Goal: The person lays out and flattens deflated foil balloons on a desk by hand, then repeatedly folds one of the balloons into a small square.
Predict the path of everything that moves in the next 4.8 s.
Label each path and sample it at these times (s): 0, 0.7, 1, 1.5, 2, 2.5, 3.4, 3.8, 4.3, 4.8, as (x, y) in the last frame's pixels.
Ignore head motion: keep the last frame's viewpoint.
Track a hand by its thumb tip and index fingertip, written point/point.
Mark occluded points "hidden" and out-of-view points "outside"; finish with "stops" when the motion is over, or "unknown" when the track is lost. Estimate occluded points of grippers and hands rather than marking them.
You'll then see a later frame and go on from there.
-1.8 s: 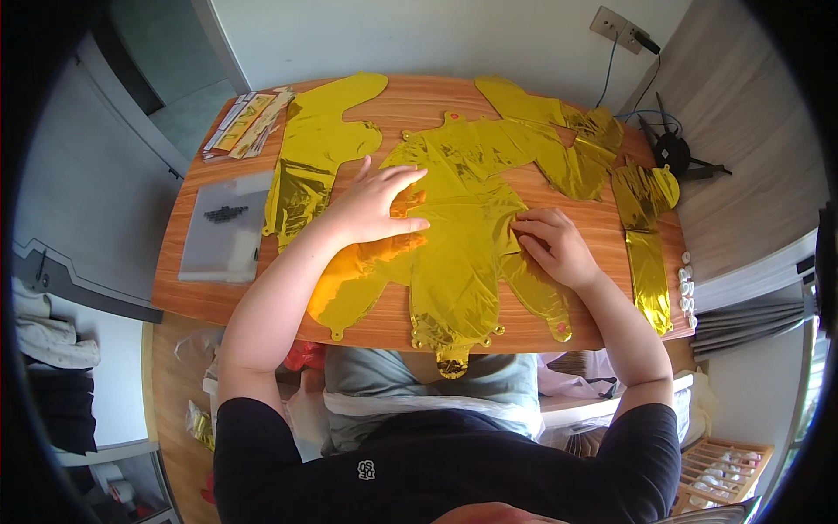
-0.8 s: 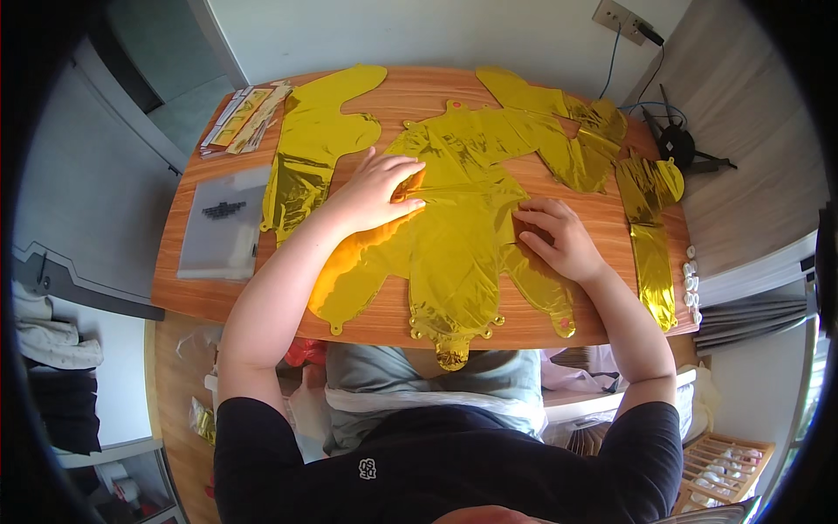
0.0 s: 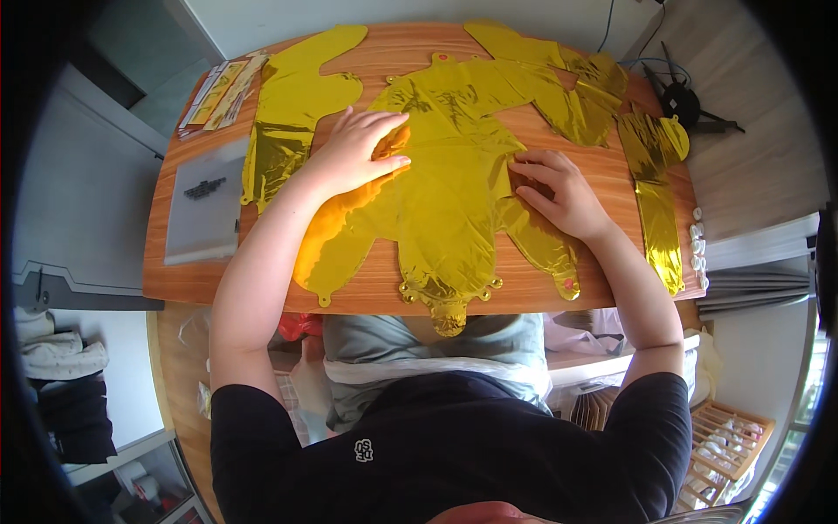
right hand: (527, 191)/(518, 166) (528, 192)/(520, 165) (528, 194)/(521, 167) (535, 117)/(528, 104) (487, 83)/(489, 57) (489, 78)/(496, 67) (447, 45)/(440, 50) (471, 73)/(462, 57) (453, 77)/(458, 73) (444, 85)/(454, 61)

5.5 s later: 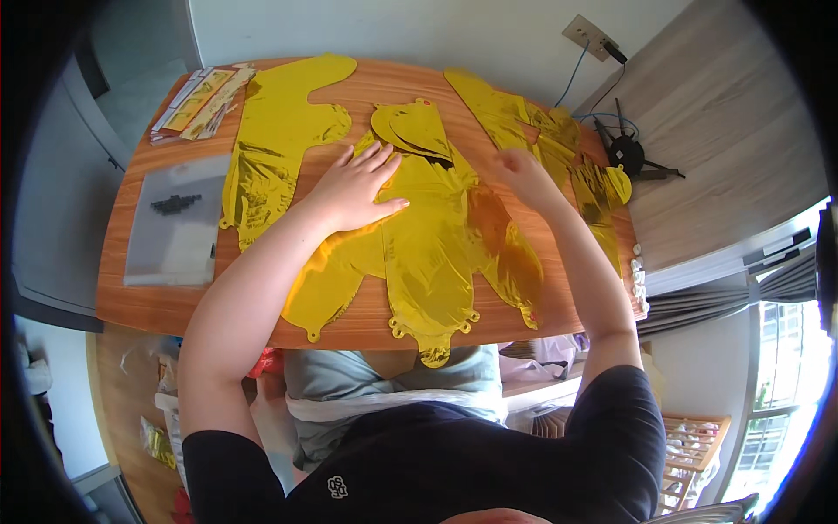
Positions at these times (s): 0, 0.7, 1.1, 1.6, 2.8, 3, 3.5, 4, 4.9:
large gold foil balloon: (424, 219) (428, 217) (419, 220) (422, 218) (417, 218) (418, 216) (418, 220) (397, 213) (396, 219)
right hand: (491, 163)/(500, 151) (524, 239)/(513, 224) (470, 249)/(453, 234) (461, 206)/(455, 176) (438, 211)/(445, 172) (436, 210)/(444, 170) (427, 208)/(439, 170) (420, 208)/(431, 170) (414, 218)/(436, 163)

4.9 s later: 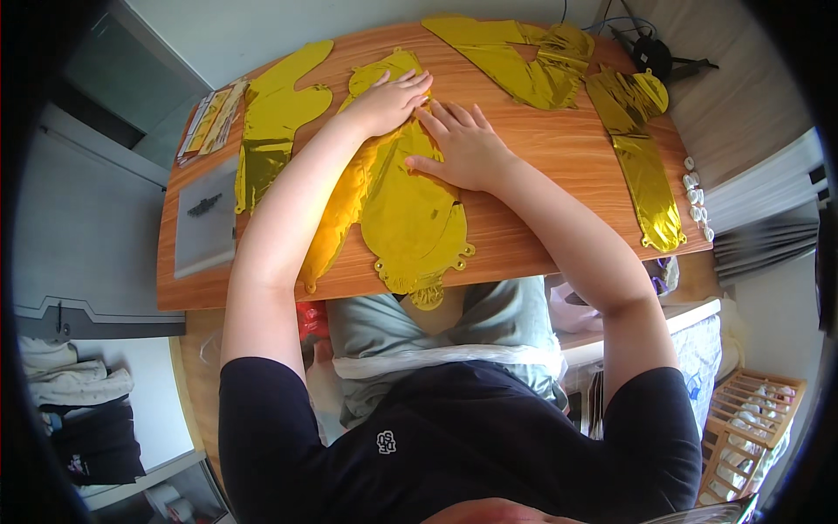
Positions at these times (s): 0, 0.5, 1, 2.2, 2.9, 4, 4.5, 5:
left hand: (422, 97)/(430, 76) (422, 99)/(432, 75) (398, 88)/(399, 56) (374, 172)/(378, 129) (450, 222)/(456, 204) (377, 217)/(399, 207) (389, 213)/(397, 205) (398, 225)/(399, 186)
right hand: (406, 164)/(424, 107) (407, 167)/(423, 109) (403, 171)/(419, 113) (407, 170)/(422, 111) (433, 166)/(418, 113) (410, 168)/(425, 109) stops

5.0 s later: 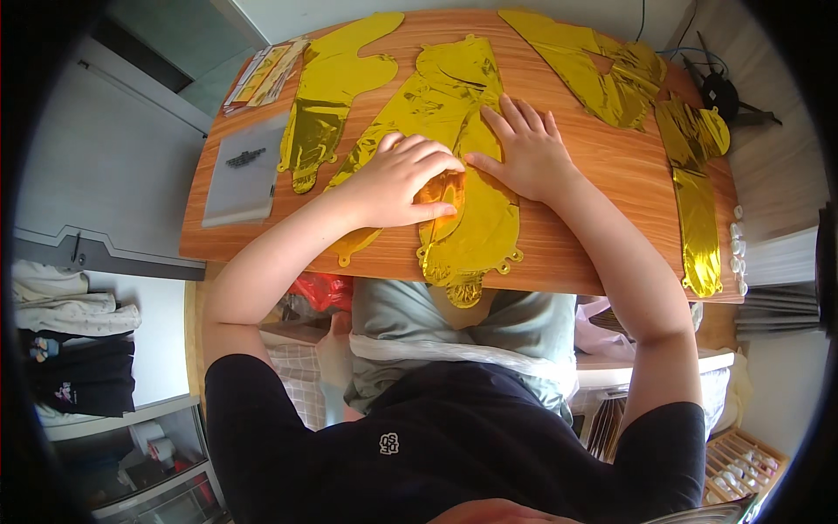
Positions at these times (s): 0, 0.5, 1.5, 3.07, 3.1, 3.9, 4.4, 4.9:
large gold foil balloon: (463, 155) (466, 156) (462, 156) (442, 156) (442, 155) (439, 155) (447, 153) (462, 158)
left hand: (447, 213)/(455, 173) (443, 225)/(459, 154) (430, 242)/(451, 151) (362, 162)/(348, 127) (357, 163)/(343, 127) (394, 148)/(395, 140) (365, 162)/(400, 118) (432, 103)/(453, 77)

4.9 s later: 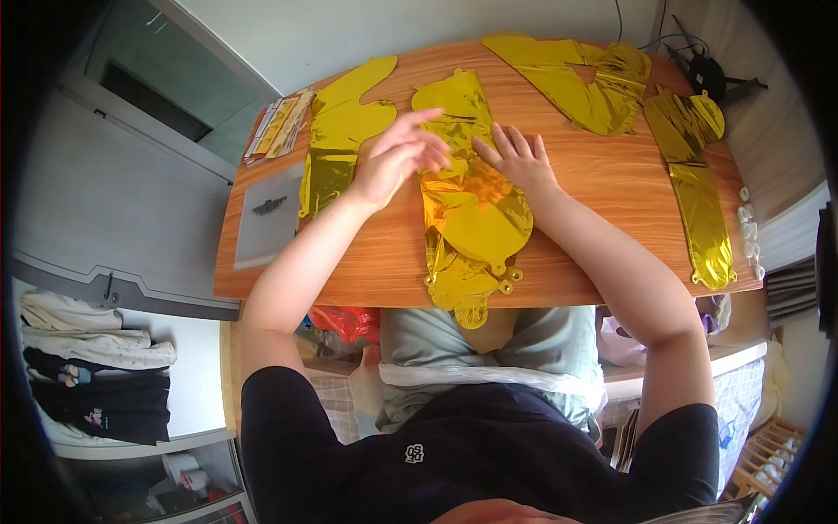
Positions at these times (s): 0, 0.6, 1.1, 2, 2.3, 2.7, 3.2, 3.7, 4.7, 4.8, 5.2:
left hand: (428, 143)/(446, 115) (444, 199)/(440, 146) (444, 202)/(441, 151) (445, 206)/(443, 149) (460, 205)/(444, 145) (456, 204)/(445, 146) (428, 150)/(426, 126) (423, 94)/(414, 102) (426, 138)/(424, 120) (427, 137)/(424, 118) (426, 136)/(424, 112)
right hand: (500, 201)/(482, 138) (498, 201)/(483, 136) (498, 163)/(496, 128) (507, 155)/(501, 134) (501, 216)/(495, 205) (466, 238)/(444, 232) (464, 246)/(440, 237) (457, 244)/(437, 237) (454, 249)/(435, 238) stops

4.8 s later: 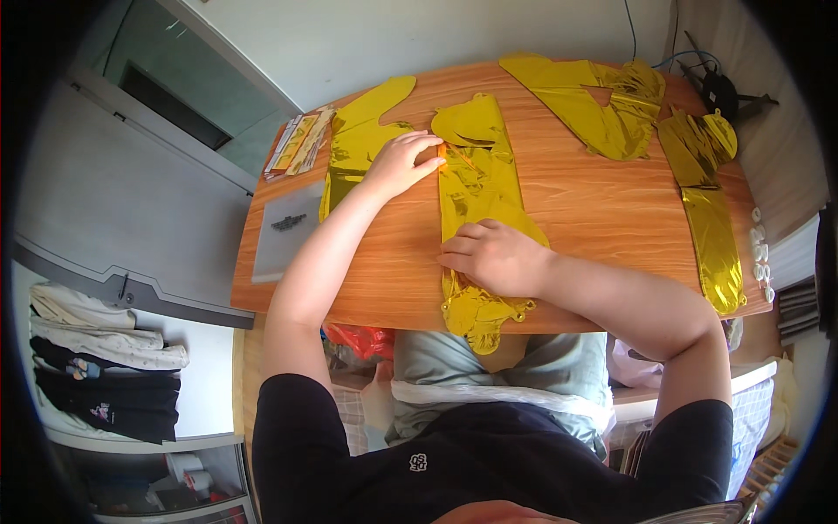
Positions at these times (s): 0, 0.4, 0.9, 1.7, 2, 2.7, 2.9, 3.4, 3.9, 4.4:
large gold foil balloon: (481, 211) (481, 211) (485, 213) (485, 214) (484, 214) (495, 219) (497, 215) (490, 216) stops
left hand: (442, 160)/(439, 141) (441, 159)/(439, 135) (458, 187)/(451, 149) (472, 225)/(483, 178) (477, 226)/(483, 178) (482, 237)/(490, 181) (489, 237)/(496, 180) (486, 232)/(498, 182) (490, 245)/(497, 178) unknown
right hand: (468, 274)/(448, 262) (472, 277)/(450, 261) (468, 279)/(462, 265) (515, 184)/(510, 173) (513, 186)/(507, 175) (533, 227)/(543, 197) (543, 252)/(549, 220) (516, 277)/(495, 256) (513, 274)/(500, 259) (506, 273)/(499, 232)

